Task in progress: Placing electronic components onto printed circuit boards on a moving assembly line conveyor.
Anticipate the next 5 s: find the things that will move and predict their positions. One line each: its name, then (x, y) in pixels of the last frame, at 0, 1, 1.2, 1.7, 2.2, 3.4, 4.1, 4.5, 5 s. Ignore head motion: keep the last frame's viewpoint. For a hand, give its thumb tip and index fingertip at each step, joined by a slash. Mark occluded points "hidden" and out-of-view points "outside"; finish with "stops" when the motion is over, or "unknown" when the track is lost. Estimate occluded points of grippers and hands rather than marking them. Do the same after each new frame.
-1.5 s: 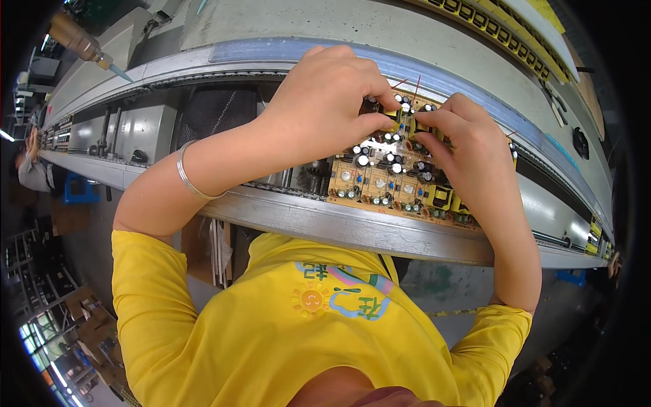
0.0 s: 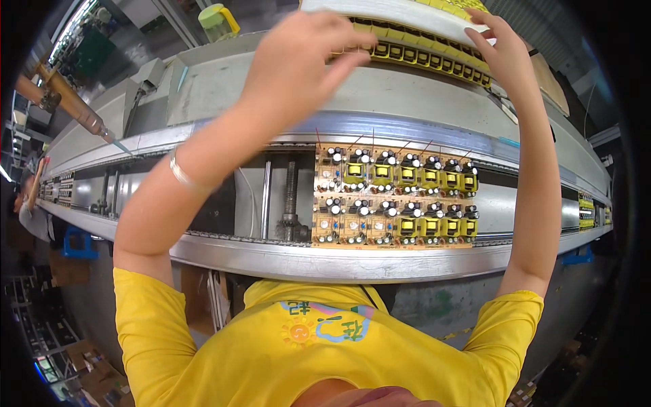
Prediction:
yellow transformer: hidden (393, 203) (393, 218) (392, 220) (395, 220) (403, 216) (418, 224) stops
yellow transformer: hidden hidden (370, 198) (367, 220) (374, 222) hidden (394, 223) stops
yellow transformer: hidden hidden hidden hidden hidden hidden hidden (422, 45) (380, 166)
left hand: (364, 63)/(369, 46) (373, 46)/(364, 19) (367, 206)/(379, 175) (366, 227)/(363, 215) (369, 226)/(368, 221) (380, 219)/(372, 218) outside outside (402, 85)/(394, 52)
right hand: (471, 30)/(469, 16) (402, 211)/(401, 187) (402, 226)/(401, 204) (403, 229)/(400, 213) (407, 228)/(401, 213) (415, 224)/(410, 209) (460, 15)/(460, 3) (425, 54)/(435, 42) (389, 173)/(389, 153)

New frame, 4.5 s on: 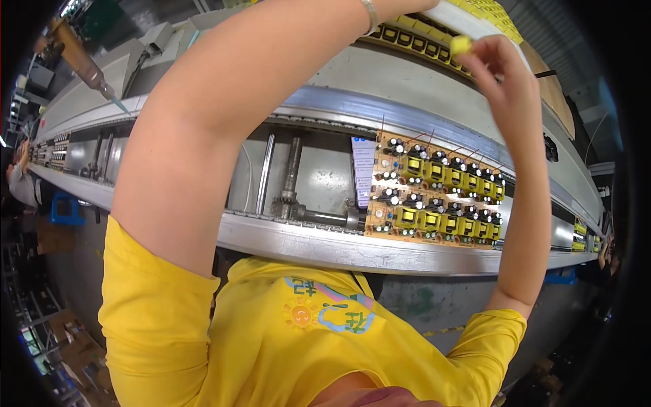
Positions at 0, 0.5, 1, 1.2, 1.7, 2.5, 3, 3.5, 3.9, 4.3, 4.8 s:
yellow transformer: (461, 47) (399, 159) (396, 162) (399, 158) (396, 164) (390, 177) (390, 177) (390, 177) (390, 177) (390, 177) hidden
yellow transformer: hidden (436, 66) (357, 131) (360, 135) (363, 140) (418, 203) (416, 217) (417, 217) (419, 218) (429, 224) hidden
printed circuit board panel: (440, 193) (440, 193) (440, 193) (440, 193) (440, 193) (440, 193) (440, 193) (440, 193) (440, 193) (460, 213) (539, 221)
left hand: outside (442, 82)/(436, 48) (358, 155)/(367, 126) (360, 159)/(369, 127) (371, 167)/(375, 138) (380, 198)/(382, 153) (378, 207)/(383, 163) (376, 216)/(381, 169) (369, 185)/(375, 148) (360, 160)/(367, 131) (365, 166)/(370, 134)
right hand: (462, 57)/(472, 47) (405, 168)/(408, 148) (407, 169)/(406, 152) (410, 169)/(408, 152) (418, 167)/(415, 149) (422, 216)/(422, 190) (425, 227)/(425, 209) (426, 226)/(425, 209) (428, 227)/(425, 208) (433, 223)/(440, 217) (527, 232)/(529, 231)

